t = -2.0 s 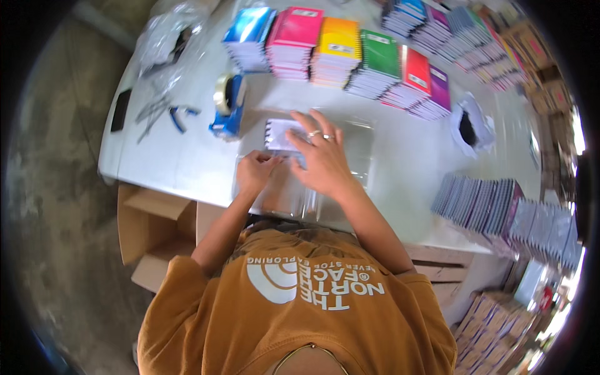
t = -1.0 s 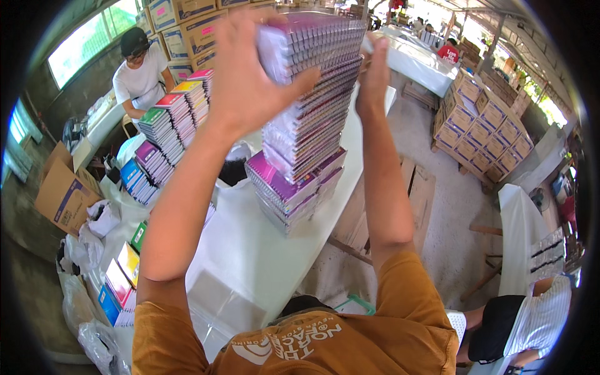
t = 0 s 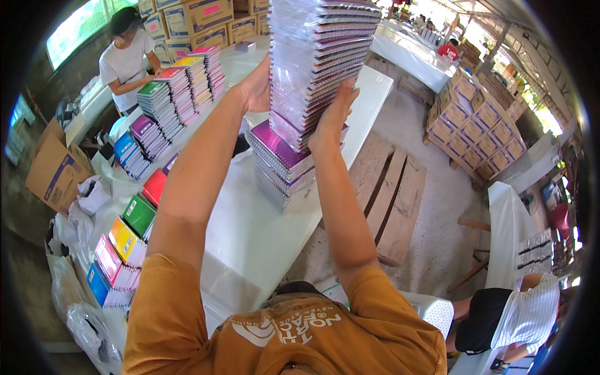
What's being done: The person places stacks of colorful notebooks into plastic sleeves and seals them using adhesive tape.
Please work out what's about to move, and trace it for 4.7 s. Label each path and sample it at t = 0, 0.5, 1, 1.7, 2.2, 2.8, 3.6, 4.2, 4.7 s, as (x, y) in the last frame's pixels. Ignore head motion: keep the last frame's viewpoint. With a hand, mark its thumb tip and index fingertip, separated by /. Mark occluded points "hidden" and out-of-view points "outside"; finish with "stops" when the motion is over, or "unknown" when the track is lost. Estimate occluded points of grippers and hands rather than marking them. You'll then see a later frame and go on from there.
plastic-wrapped notebook pack: (288, 57) (253, 112) (225, 168) (247, 181) (267, 177) (331, 117) (362, 72) (384, 56) (378, 49)
tall stack of wrapped notebook packs: (314, 75) (224, 115) (231, 187) (249, 194) (266, 188) (326, 132) (360, 79) (380, 64) (377, 66)
purple-topped stack of notebook packs: (281, 164) (281, 164) (281, 164) (281, 164) (299, 132) (344, 89) (372, 58) (388, 49) (384, 44)
purple-topped stack of notebook packs: (329, 142) (329, 142) (329, 142) (329, 142) (325, 109) (355, 76) (378, 51) (393, 45) (389, 39)
left hand: (279, 45)/(309, 72) (179, 82)/(219, 95) (210, 217)/(220, 204) (220, 207)/(236, 204) (241, 208)/(251, 199) (301, 152)/(295, 156) (340, 94)/(328, 105) (366, 75)/(353, 84) (359, 86)/(351, 84)
right hand: (349, 80)/(355, 94) (283, 83)/(241, 81) (252, 187)/(240, 177) (319, 203)/(334, 196) (310, 208)/(330, 199) (309, 217)/(329, 203) (344, 153)/(362, 147) (342, 156)/(356, 148) (340, 151)/(355, 143)

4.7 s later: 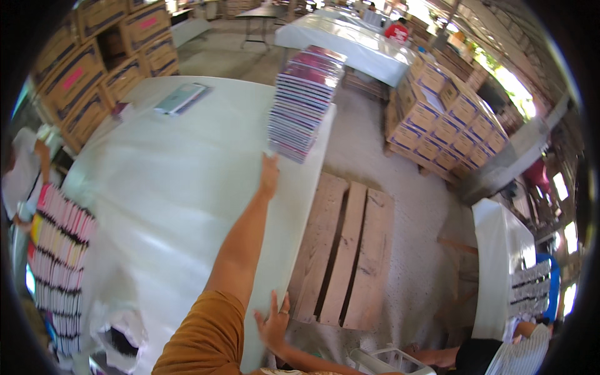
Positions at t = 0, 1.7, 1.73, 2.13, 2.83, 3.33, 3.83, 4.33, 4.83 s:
bundle of assorted color notebooks: hidden hidden hidden (101, 349) outside outside outside outside outside
left hand: (279, 159)/(268, 151) outside outside unknown
right hand: (254, 311)/(275, 292) outside outside (105, 352)/(106, 339) outside outside outside outside outside

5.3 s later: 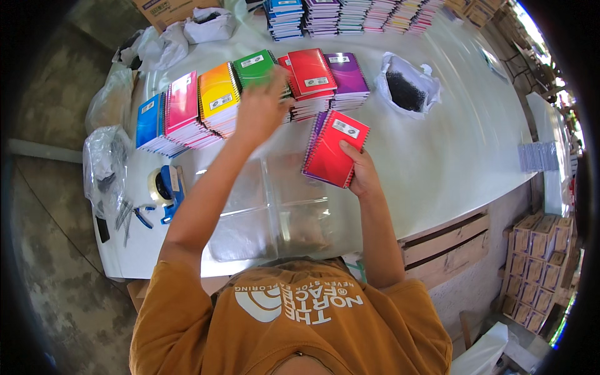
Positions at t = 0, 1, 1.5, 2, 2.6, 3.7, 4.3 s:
bundle of assorted color notebooks: (336, 149) (314, 158) (300, 184) (298, 171) (291, 163) (257, 217) (278, 200)
left hand: (299, 103)/(296, 87) (277, 94)/(273, 81) (271, 140)/(279, 138) (272, 161)/(276, 148) (248, 149)/(251, 131) (265, 233)/(238, 194) (190, 178)/(192, 161)
right hand: (345, 140)/(337, 134) (326, 151)/(313, 147) (314, 158)/(297, 161) (319, 144)/(296, 144) (303, 155)/(294, 147) (258, 237)/(260, 189) (274, 207)/(280, 190)

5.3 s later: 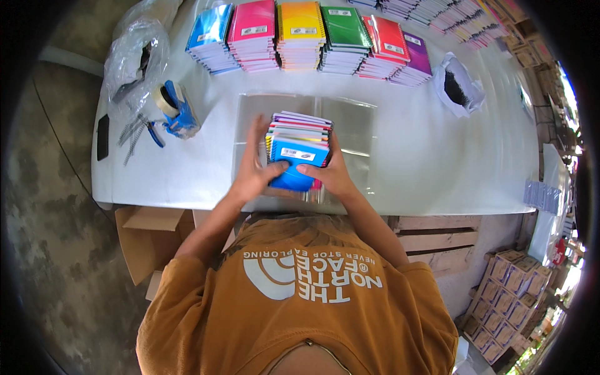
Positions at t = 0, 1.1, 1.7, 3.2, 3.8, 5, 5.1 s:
bundle of assorted color notebooks: (298, 152) (308, 142) stops
left hand: (286, 167)/(277, 130) (257, 137)/(247, 128) (251, 134)/(250, 132) (253, 165)/(254, 176) (239, 164)/(240, 171) (271, 159)/(267, 163) (271, 160)/(267, 164)
right hand: (300, 165)/(314, 125) (353, 153)/(363, 146) (349, 158)/(353, 146) (281, 185)/(267, 195) (329, 183)/(333, 179) (342, 159)/(368, 139) (344, 153)/(364, 139)

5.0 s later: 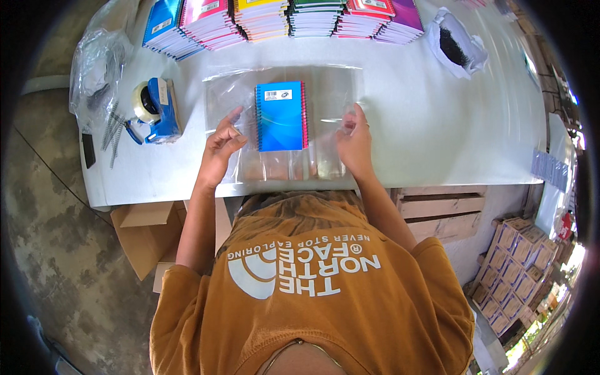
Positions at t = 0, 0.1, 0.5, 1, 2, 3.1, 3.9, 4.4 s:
bundle of assorted color notebooks: (281, 116) (281, 116) (281, 116) (276, 116) (276, 118) (277, 118) (273, 97) (267, 97)
clear plastic wrapping sheet: (286, 124) (286, 123) (283, 124) (278, 123) (278, 126) (286, 128) (275, 96) (271, 96)
left hand: (244, 140)/(241, 145) (244, 141)/(241, 145) (260, 140)/(256, 140) (266, 115)/(266, 90) (270, 118)/(265, 92) (137, 148)/(142, 146) (260, 107)/(244, 82) (289, 124)/(262, 88)
right hand: (327, 130)/(355, 105) (328, 123)/(351, 105) (307, 124)/(314, 130) (278, 128)/(285, 131) (273, 131)/(282, 131) (292, 136)/(276, 82) (280, 108)/(300, 67) (280, 94)/(299, 64)

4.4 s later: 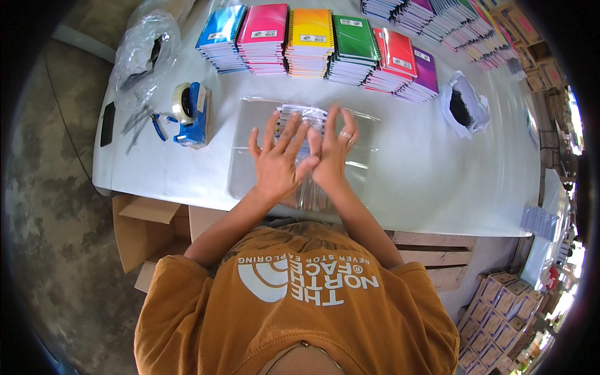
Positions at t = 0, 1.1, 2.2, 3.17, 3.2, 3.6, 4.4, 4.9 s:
bundle of assorted color notebooks: (302, 129) (298, 129) (299, 132) (296, 133) (298, 133) (297, 129) (278, 139) (275, 140)
clear plastic wrapping sheet: (302, 129) (298, 129) (299, 132) (295, 133) (298, 133) (297, 129) (278, 139) (274, 136)
left hand: (315, 157)/(298, 121) (182, 117)/(178, 113) (286, 143)/(277, 159) (243, 111)/(257, 121) (263, 117)/(273, 130) (292, 150)/(281, 161) (218, 143)/(213, 105) (286, 160)/(280, 134)
right hand: (311, 129)/(332, 107) (305, 142)/(312, 117) (307, 146)/(293, 125) (312, 143)/(314, 113) (311, 144)/(314, 113) (304, 144)/(299, 111) (295, 165)/(325, 104) (289, 137)/(300, 112)

